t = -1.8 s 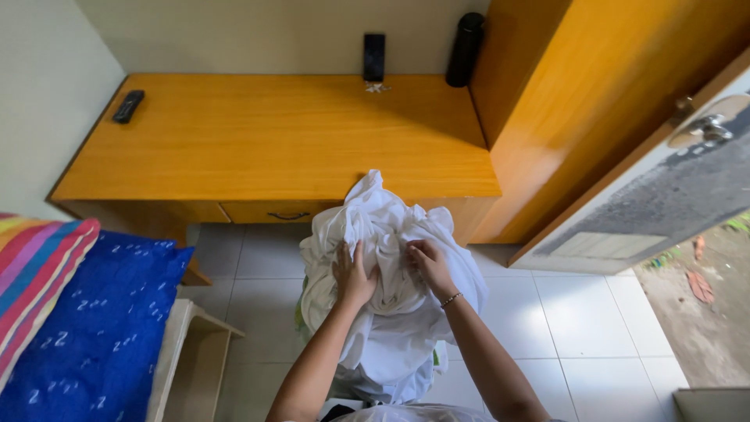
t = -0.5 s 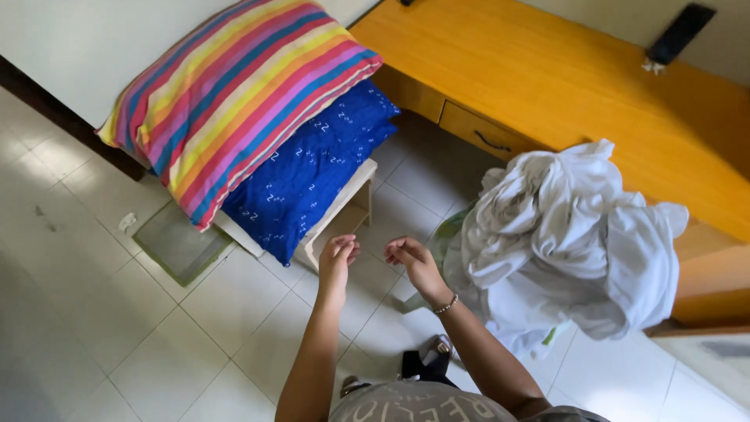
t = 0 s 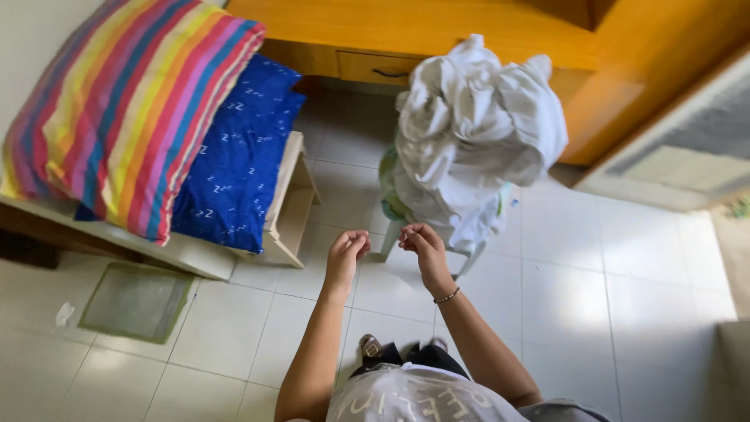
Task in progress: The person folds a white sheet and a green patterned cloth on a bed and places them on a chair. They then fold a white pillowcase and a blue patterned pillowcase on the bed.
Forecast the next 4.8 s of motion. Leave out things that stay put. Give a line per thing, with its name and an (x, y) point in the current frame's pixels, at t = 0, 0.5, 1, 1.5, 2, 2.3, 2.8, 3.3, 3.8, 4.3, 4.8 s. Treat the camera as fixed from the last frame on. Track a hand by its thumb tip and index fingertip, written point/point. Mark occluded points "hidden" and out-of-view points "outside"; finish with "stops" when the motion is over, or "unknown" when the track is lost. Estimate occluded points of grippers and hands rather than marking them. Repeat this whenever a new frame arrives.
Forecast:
left hand: (361, 237)/(366, 236) (408, 293)/(414, 291) (423, 333)/(429, 332) (416, 335)/(423, 334) (406, 338)/(413, 337) (394, 327)/(402, 325) (350, 247)/(359, 242) (286, 314)/(292, 305) outside outside outside
right hand: (411, 229)/(404, 231) (472, 306)/(464, 305) (492, 354)/(483, 352) (479, 362)/(470, 359) (474, 357)/(465, 354) (462, 345)/(453, 343) (437, 275)/(424, 273) (378, 294)/(368, 298) outside outside outside

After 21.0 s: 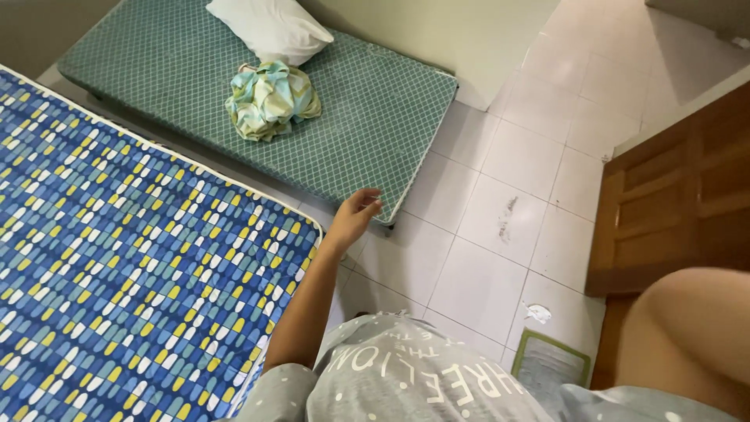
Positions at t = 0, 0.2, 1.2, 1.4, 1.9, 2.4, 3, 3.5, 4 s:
green patterned cloth: (272, 101) (272, 101) (272, 101) (272, 101) (272, 101) (272, 101) (272, 101) (240, 95) (245, 96)
left hand: (380, 203)/(380, 193) (365, 197)/(366, 188) (339, 94)/(337, 90) (327, 84)/(326, 82) (268, 49)/(269, 50) (204, 57)/(207, 58) (228, 112)/(202, 101) (229, 96)/(207, 86) (247, 91)/(247, 99)
right hand: (636, 153)/(646, 125) (470, 165)/(471, 146) (374, 93)/(370, 84) (357, 86)/(354, 81) (314, 72)/(314, 61) (241, 64)/(241, 54) (252, 102)/(256, 98) (250, 117)/(259, 111) (250, 115)/(268, 99)

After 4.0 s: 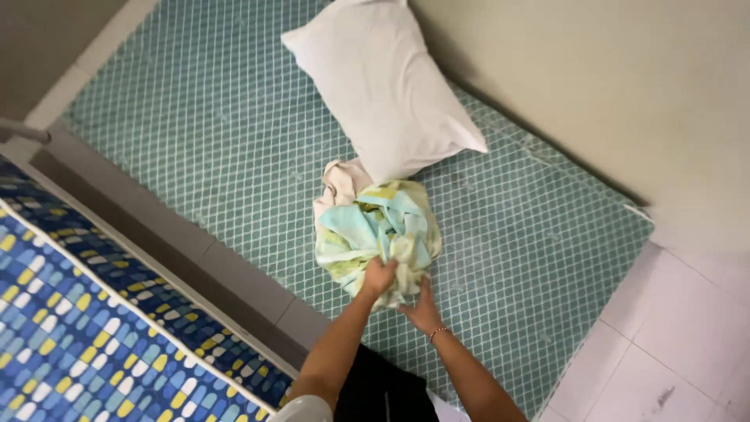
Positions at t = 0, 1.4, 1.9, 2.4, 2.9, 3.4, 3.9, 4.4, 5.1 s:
green patterned cloth: (379, 240) outside outside outside outside outside outside hidden hidden
left hand: (394, 261)/(389, 264) outside unknown
right hand: (399, 304)/(422, 274) outside unknown

